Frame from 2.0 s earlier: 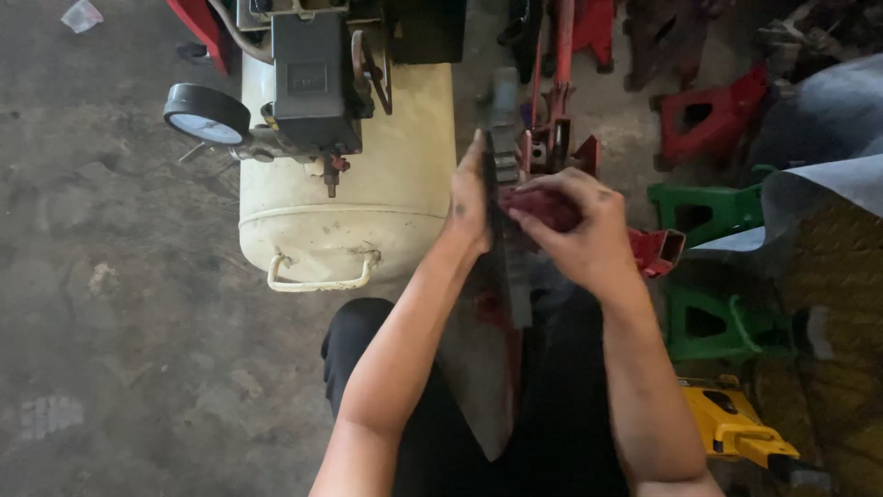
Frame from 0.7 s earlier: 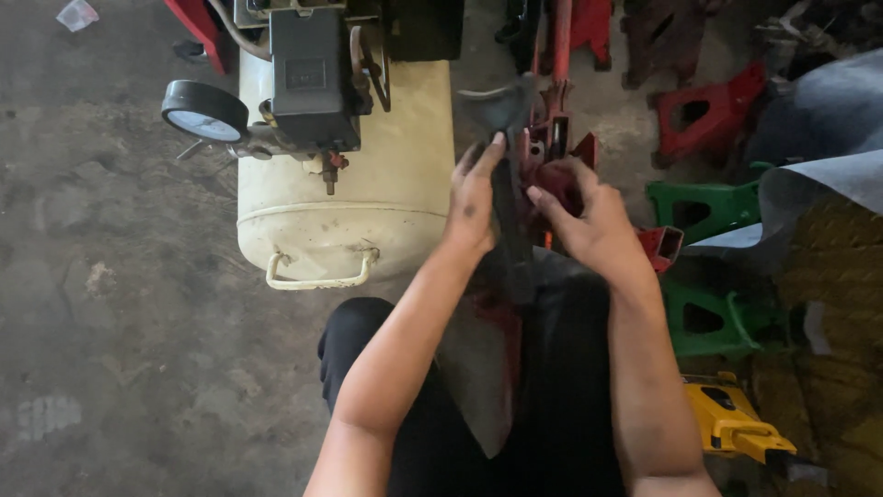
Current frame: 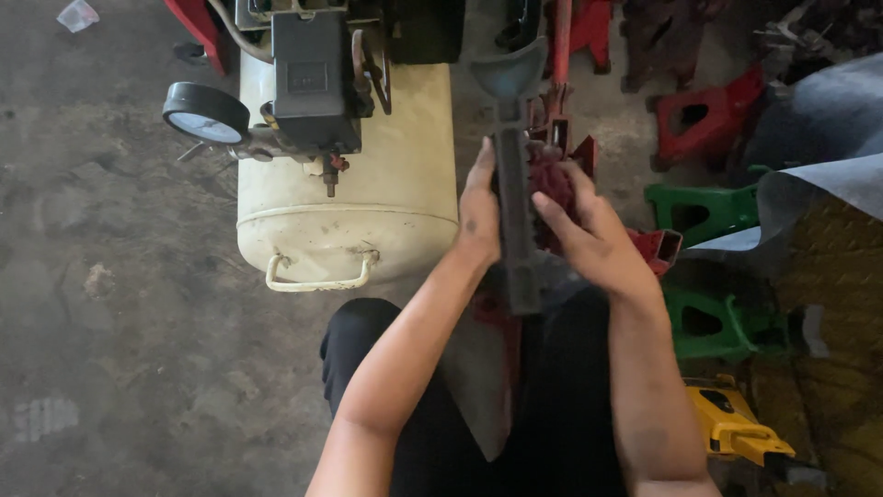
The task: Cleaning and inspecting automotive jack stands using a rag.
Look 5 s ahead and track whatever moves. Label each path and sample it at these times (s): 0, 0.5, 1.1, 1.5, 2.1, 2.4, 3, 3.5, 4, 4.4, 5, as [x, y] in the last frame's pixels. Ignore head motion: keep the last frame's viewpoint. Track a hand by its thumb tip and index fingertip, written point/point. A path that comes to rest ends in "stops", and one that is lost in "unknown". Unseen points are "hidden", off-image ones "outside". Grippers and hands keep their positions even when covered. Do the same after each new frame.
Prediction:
dark metal jack stand ratchet bar: [513, 179] [509, 179] [515, 182] [549, 201] [545, 190] [550, 200] [521, 200] [507, 184] [517, 193] [535, 193] [544, 193]
maroon rag: [550, 191] [553, 184] [585, 166] [627, 158] [591, 164] [614, 167] [545, 192] [530, 222] [564, 192] [562, 200] [567, 185]
left hand: [484, 142]/[526, 141] [477, 138]/[525, 138] [486, 142]/[523, 141] [546, 169]/[568, 168] [536, 177]/[554, 170] [548, 179]/[563, 179] [503, 158]/[532, 156] [478, 152]/[514, 149] [492, 148]/[539, 156] [519, 165]/[540, 165] [530, 163]/[550, 150]
right hand: [540, 197]/[540, 164] [545, 190]/[555, 162] [575, 172]/[589, 150] [604, 157]/[644, 135] [590, 180]/[597, 145] [605, 180]/[622, 148] [529, 203]/[540, 179] [521, 237]/[529, 210] [565, 189]/[572, 165] [543, 189]/[555, 172] [556, 195]/[566, 155]

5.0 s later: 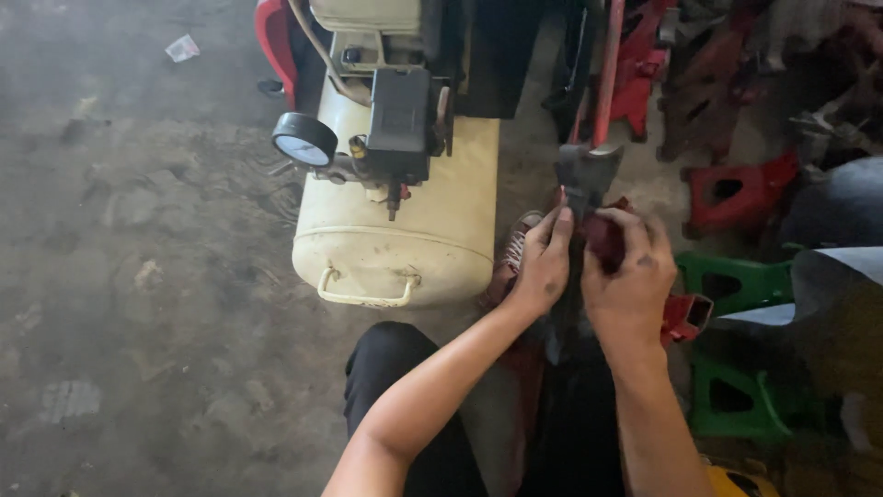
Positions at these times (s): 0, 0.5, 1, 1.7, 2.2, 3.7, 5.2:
dark metal jack stand ratchet bar: [577, 242] [541, 239] [549, 250] [535, 241] [530, 240] [554, 239] [520, 237]
maroon rag: [604, 236] [553, 276] [562, 306] [559, 311] [555, 328] [581, 147] [533, 341]
left hand: [567, 213]/[586, 204] [518, 193]/[544, 194] [529, 195]/[555, 200] [511, 185]/[550, 197] [514, 177]/[551, 198] [505, 186]/[557, 178] [494, 169]/[527, 180]
right hand: [593, 244]/[606, 209] [551, 289]/[552, 262] [547, 328]/[556, 293] [543, 327]/[549, 293] [538, 355]/[531, 310] [578, 151]/[589, 124] [552, 348]/[535, 330]

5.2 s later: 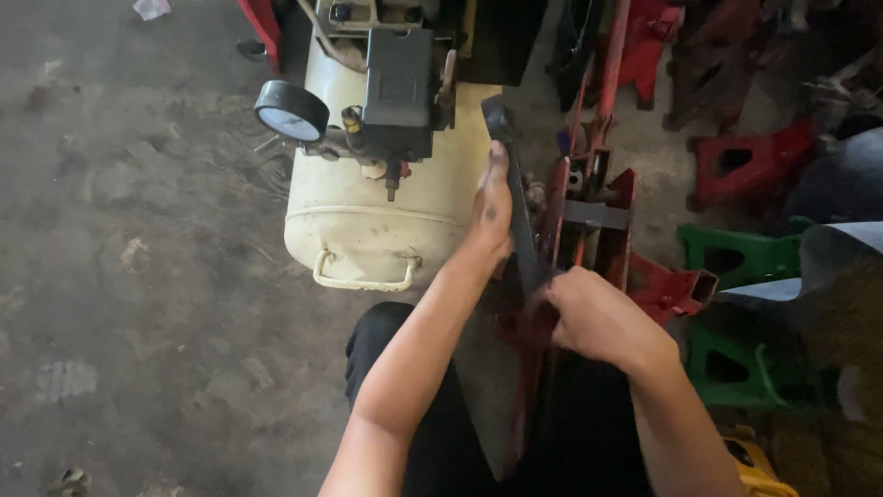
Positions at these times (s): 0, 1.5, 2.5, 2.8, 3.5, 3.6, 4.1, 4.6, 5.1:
dark metal jack stand ratchet bar: [520, 214] [531, 212] [556, 237] [569, 240] [572, 241] [572, 239] [560, 211] [593, 224] [578, 220]
maroon rag: [535, 320] [639, 189] [593, 281] [657, 229] [621, 234] [613, 230] [619, 241] [636, 236] [606, 251]
left hand: [493, 142]/[528, 153] [544, 142]/[540, 166] [577, 253]/[573, 196] [580, 256]/[583, 209] [589, 247]/[592, 213] [585, 252]/[588, 214] [593, 229]/[598, 208] [602, 243]/[606, 213] [591, 234]/[586, 192]
right hand: [555, 327]/[538, 309] [646, 198]/[661, 173] [590, 283]/[587, 256] [675, 230]/[690, 217] [625, 241]/[625, 219] [621, 242]/[617, 216] [609, 260]/[634, 226] [621, 227]/[641, 199] [607, 258]/[602, 242]

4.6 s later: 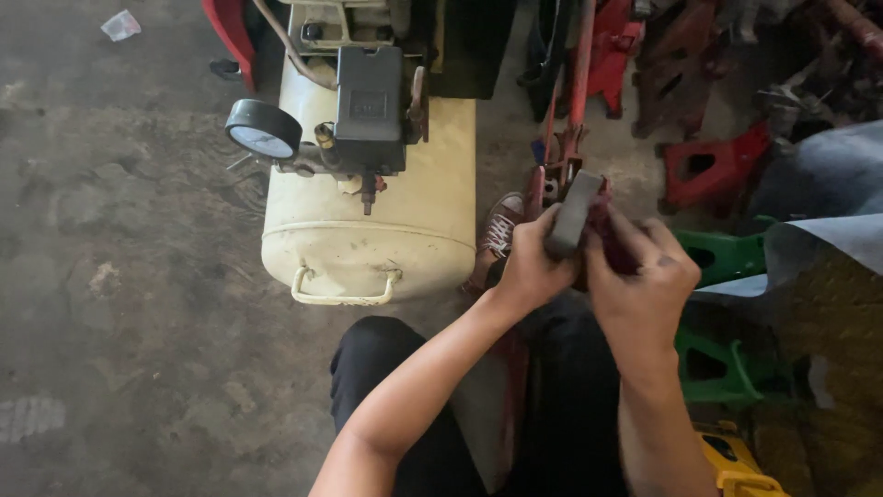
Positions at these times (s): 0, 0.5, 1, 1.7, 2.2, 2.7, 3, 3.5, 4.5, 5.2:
dark metal jack stand ratchet bar: [571, 228] [556, 224] [516, 227] [533, 273] [535, 277] [532, 278] [533, 278] [525, 259] [535, 271] [536, 275]
maroon rag: [611, 237] [585, 254] [571, 218] [541, 234] [536, 229] [540, 216] [546, 197] [527, 339] [529, 191] [548, 199]
left hand: [580, 246]/[583, 217] [569, 237]/[563, 197] [466, 170]/[546, 179] [515, 168]/[572, 212] [506, 168]/[553, 205] [516, 172]/[573, 206] [519, 170]/[570, 205] [480, 168]/[535, 207] [496, 178]/[552, 199] [496, 181]/[557, 206]
right hand: [596, 229]/[614, 201] [586, 261]/[581, 245] [577, 232]/[581, 210] [553, 270]/[526, 245] [561, 271]/[541, 240] [555, 245]/[533, 214] [552, 199]/[544, 169] [539, 363]/[533, 326] [544, 215]/[525, 187] [552, 218]/[533, 192]

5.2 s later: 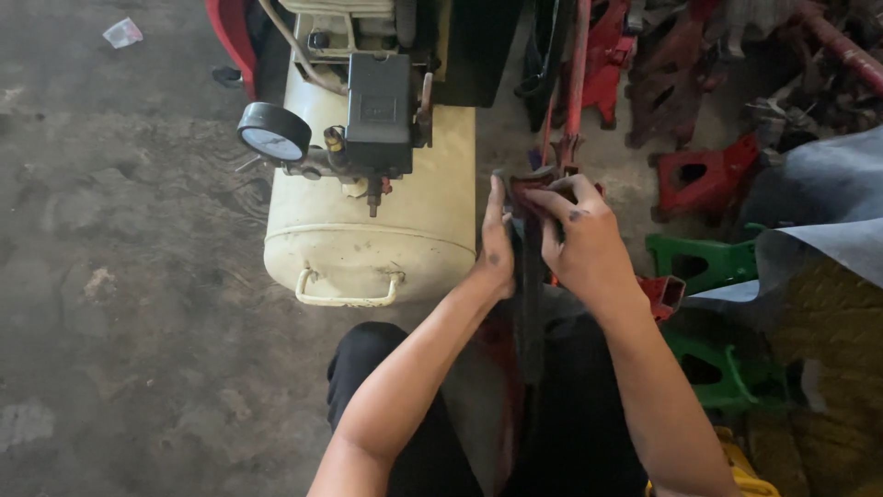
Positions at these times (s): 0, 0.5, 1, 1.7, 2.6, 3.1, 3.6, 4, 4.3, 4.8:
dark metal jack stand ratchet bar: [528, 273] [530, 267] [522, 272] [526, 267] [519, 263] [516, 261] [519, 264] [518, 265] [520, 266] [539, 255]
maroon rag: [541, 197] [580, 197] [544, 219] [568, 204] [550, 228] [546, 230] [549, 230] [553, 226] [560, 212] [562, 202]
left hand: [490, 181]/[548, 206] [495, 178]/[554, 212] [490, 183]/[546, 190] [502, 183]/[546, 182] [495, 182]/[545, 192] [487, 180]/[541, 196] [480, 182]/[524, 181] [484, 180]/[541, 187] [486, 181]/[541, 206] [528, 214]/[538, 201]
right hand: [545, 216]/[527, 190] [562, 200]/[568, 170] [532, 229]/[534, 208] [549, 213]/[548, 180] [532, 234]/[533, 213] [528, 244]/[527, 218] [530, 242]/[524, 208] [542, 235]/[541, 207] [548, 210]/[549, 180] [546, 200]/[555, 170]

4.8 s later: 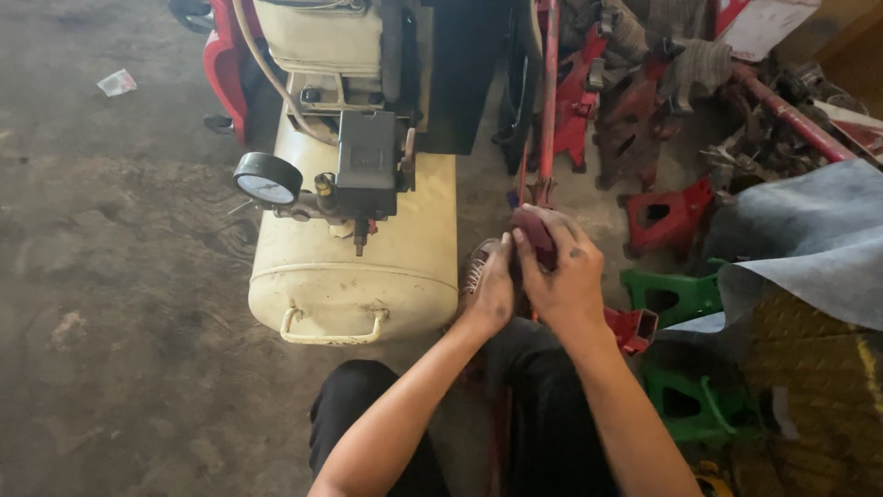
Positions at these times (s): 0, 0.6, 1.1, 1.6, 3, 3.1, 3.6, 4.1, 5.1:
dark metal jack stand ratchet bar: [519, 283] [529, 267] [508, 273] [515, 278] [507, 268] [514, 267] [498, 269] [489, 274] [488, 278]
maroon rag: [535, 233] [594, 213] [539, 223] [544, 226] [543, 256] [555, 252] [545, 259] [516, 284] [515, 289]
left hand: [507, 244]/[516, 232] [536, 248]/[539, 273] [496, 228]/[530, 264] [505, 235]/[534, 269] [494, 233]/[508, 259] [497, 233]/[513, 246] [480, 225]/[523, 232] [457, 221]/[501, 228] [458, 226]/[515, 231]
right hand: [521, 232]/[528, 204] [583, 214]/[583, 198] [538, 235]/[544, 200] [535, 236]/[530, 214] [519, 252]/[536, 239] [532, 241]/[551, 230] [523, 251]/[539, 239] [501, 298]/[510, 276] [504, 315]/[511, 292]

